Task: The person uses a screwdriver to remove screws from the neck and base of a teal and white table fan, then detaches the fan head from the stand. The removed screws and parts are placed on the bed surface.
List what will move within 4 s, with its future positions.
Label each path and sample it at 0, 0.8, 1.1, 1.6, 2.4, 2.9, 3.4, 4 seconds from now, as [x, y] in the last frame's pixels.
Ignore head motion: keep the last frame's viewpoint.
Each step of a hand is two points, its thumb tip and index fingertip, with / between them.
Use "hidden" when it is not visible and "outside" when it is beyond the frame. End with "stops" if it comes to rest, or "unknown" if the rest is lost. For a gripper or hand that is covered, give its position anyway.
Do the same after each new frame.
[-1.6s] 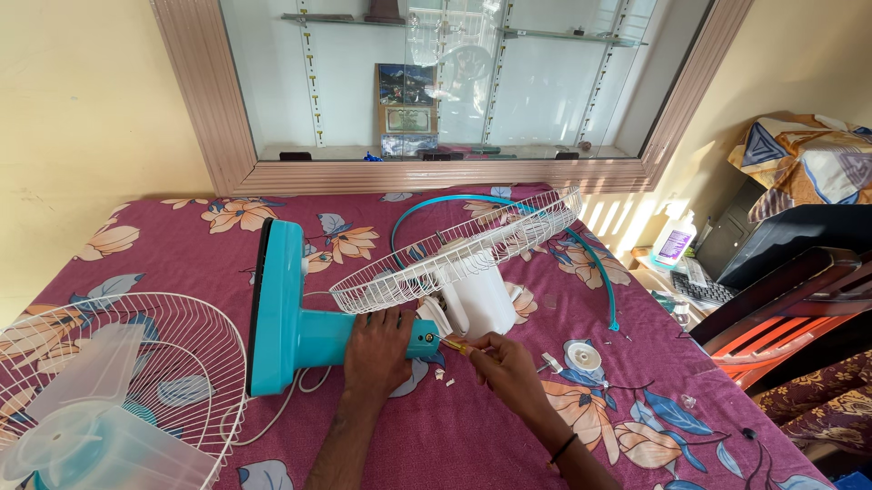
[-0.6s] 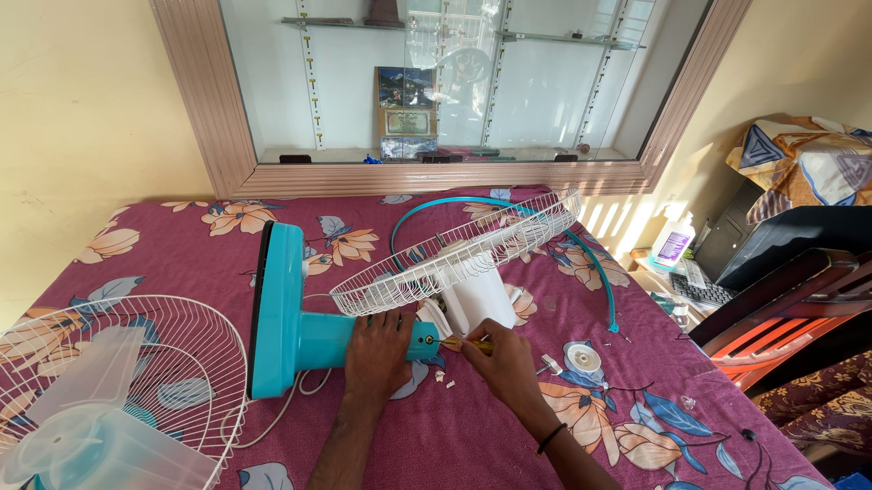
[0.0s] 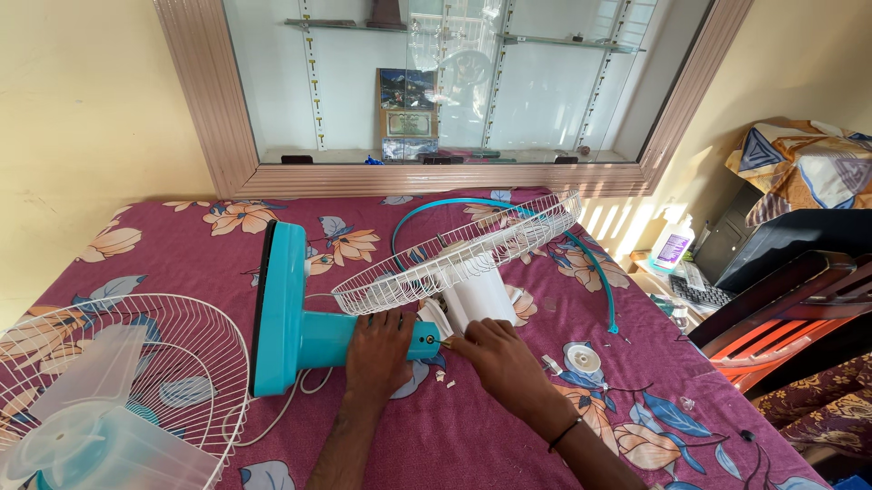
right hand: [466, 355]/[451, 343] [475, 347]/[468, 355] [470, 348]/[468, 363] [471, 344]/[469, 357] [465, 342]/[461, 335] [478, 351]/[470, 336] [479, 349]/[471, 366] [473, 347]/[467, 359]

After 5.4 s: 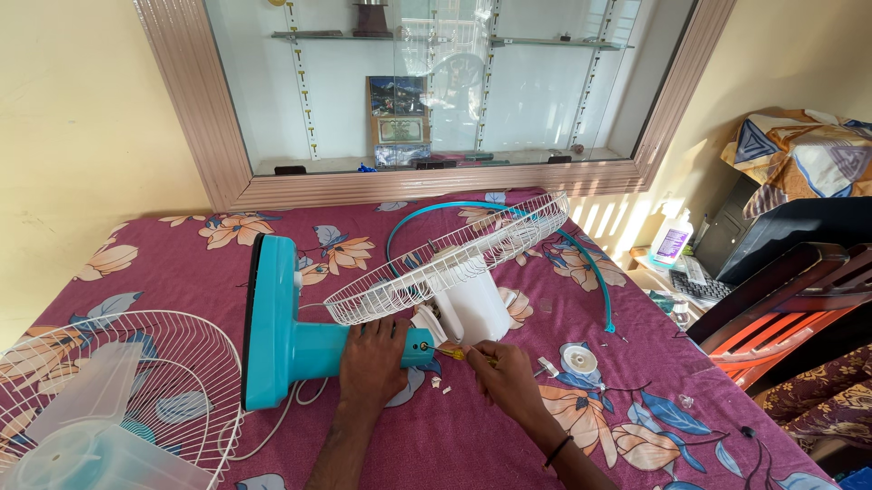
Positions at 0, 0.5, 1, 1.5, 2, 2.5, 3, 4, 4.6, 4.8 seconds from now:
left hand: [395, 365]/[401, 326] [420, 377]/[410, 340] [389, 350]/[391, 352] [407, 338]/[405, 339] [404, 339]/[403, 340] [400, 339]/[404, 341] [399, 337]/[404, 340] [395, 340]/[401, 341] stops
right hand: [467, 350]/[465, 365] [464, 353]/[468, 350] [463, 352]/[468, 351] [460, 345]/[466, 343] [460, 349]/[460, 336] [464, 351]/[460, 338] [462, 343]/[466, 337] [467, 348]/[468, 343] [471, 346]/[472, 343] [477, 354]/[477, 348]

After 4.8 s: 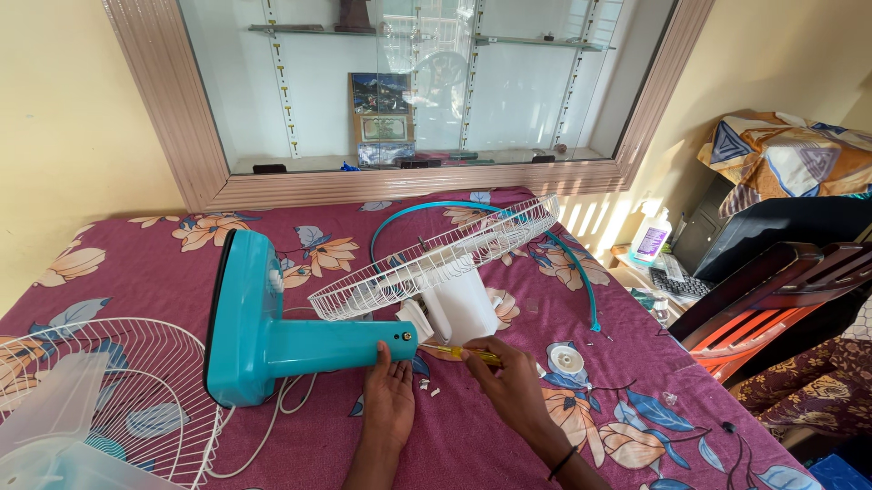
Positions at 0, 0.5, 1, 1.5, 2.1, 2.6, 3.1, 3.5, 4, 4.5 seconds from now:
yellow-handled screwdriver: [461, 353] [488, 393] stops
long metal bolt: [406, 336] [406, 336] [406, 336] [407, 334] [409, 339] [422, 339] [461, 372] [452, 377] [467, 370] [517, 372]
left hand: [379, 347]/[387, 344] [385, 346]/[389, 343] [353, 342]/[354, 345] [370, 345]/[371, 344] [373, 347]/[376, 348] [372, 348]/[374, 347] [398, 389]/[378, 367] [400, 372]/[397, 357] [391, 380]/[391, 372] [432, 372]/[430, 364]
right hand: [466, 355]/[465, 349] [493, 398]/[492, 387] [459, 374]/[459, 358] [405, 341]/[407, 327] [407, 348]/[414, 347] [431, 341]/[436, 337] [469, 384]/[468, 378] [461, 391]/[460, 384] [479, 382]/[475, 364] [524, 385]/[525, 378]

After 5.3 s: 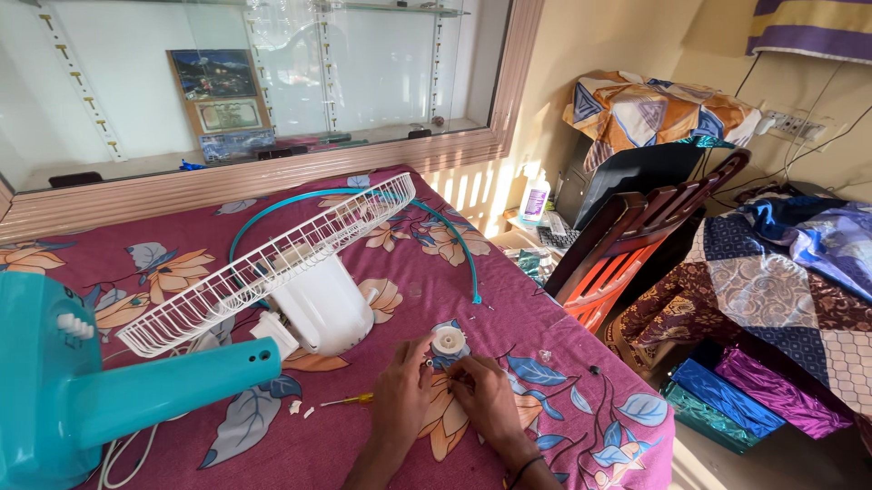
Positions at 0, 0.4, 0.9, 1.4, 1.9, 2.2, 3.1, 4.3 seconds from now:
teal fan stand: [75, 397] [75, 397] [75, 397] [75, 397] [99, 403] [103, 400] [91, 407] [86, 407]
white fan head with rear grille: [300, 276] [300, 276] [300, 276] [300, 276] [316, 281] [315, 279] [322, 266] [322, 271]
small metal nut: [429, 362] [435, 365] [410, 373] hidden hidden hidden hidden hidden
left hand: [431, 369]/[427, 333] [424, 369]/[428, 318] [389, 396]/[371, 337] [255, 404]/[252, 394] [218, 398]/[189, 410] [211, 379]/[221, 377] [221, 384]/[218, 380] [221, 386]/[213, 381]
right hand: [451, 384]/[455, 372] [467, 373]/[464, 352] [429, 387]/[428, 377] [360, 412]/[356, 401] [330, 360]/[367, 279] [320, 357]/[367, 273] [320, 342]/[371, 276] [341, 359]/[389, 274]

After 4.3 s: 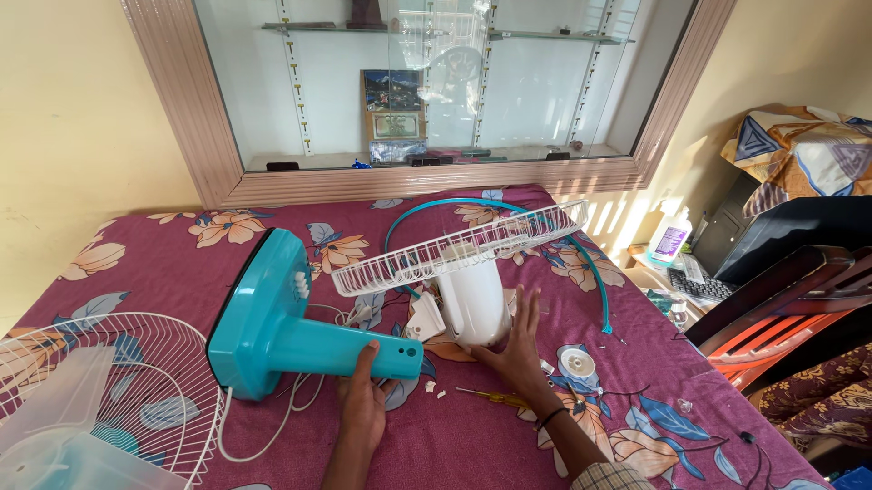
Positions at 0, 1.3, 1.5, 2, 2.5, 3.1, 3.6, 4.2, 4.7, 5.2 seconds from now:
white fan head with rear grille: [466, 268] [457, 278] [450, 282] [440, 286] [446, 291] [443, 295] [444, 307] [446, 309] [456, 304] [443, 308]
left hand: [372, 346]/[359, 341] [383, 349]/[383, 352] [383, 361]/[368, 371] [398, 383]/[389, 401] [464, 383]/[429, 329] [486, 383]/[423, 322] [478, 394]/[420, 332] [458, 391]/[419, 333] [459, 403]/[417, 323] [444, 389]/[406, 334]
right hand: [467, 353]/[525, 285] [509, 310]/[504, 294] [513, 306]/[498, 303] [502, 308]/[497, 309] [497, 325]/[499, 328] [482, 352]/[486, 351] [461, 388]/[461, 377] [440, 391]/[456, 377] [448, 382]/[457, 368] [440, 394]/[445, 369]

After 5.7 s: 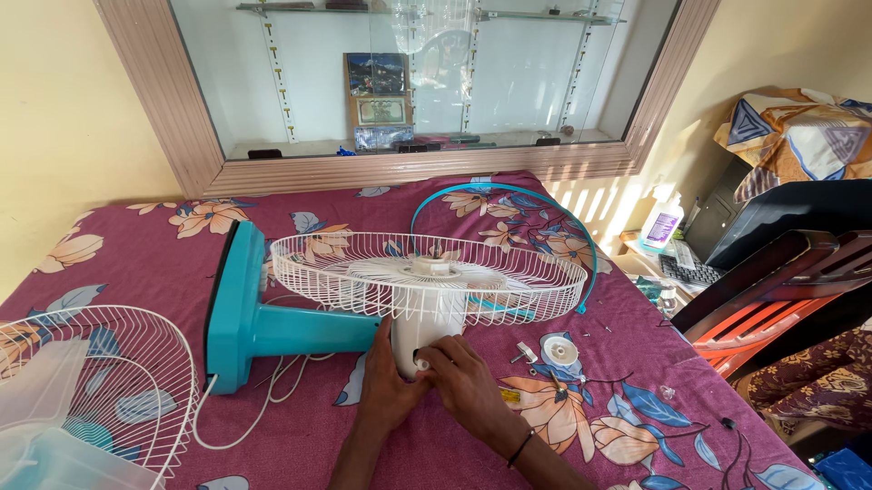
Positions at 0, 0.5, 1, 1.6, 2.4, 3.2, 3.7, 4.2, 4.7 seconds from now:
yellow-handled screwdriver: [508, 395] [508, 395] [490, 396] [476, 398] [473, 383] [415, 396] [374, 402] [362, 390] [334, 385]
left hand: [437, 372]/[390, 314] [443, 371]/[396, 311] [434, 373]/[395, 314] [425, 369]/[410, 362] [430, 371]/[419, 362] [426, 374]/[418, 360] [421, 378]/[416, 357] [425, 367]/[401, 323] [428, 367]/[405, 343]
right hand: [421, 374]/[422, 356] [436, 368]/[436, 351] [436, 375]/[442, 344] [500, 398]/[499, 383] [506, 381]/[499, 372] [446, 387]/[444, 368] [412, 385]/[426, 370] [412, 374]/[422, 363] [419, 386]/[405, 358]

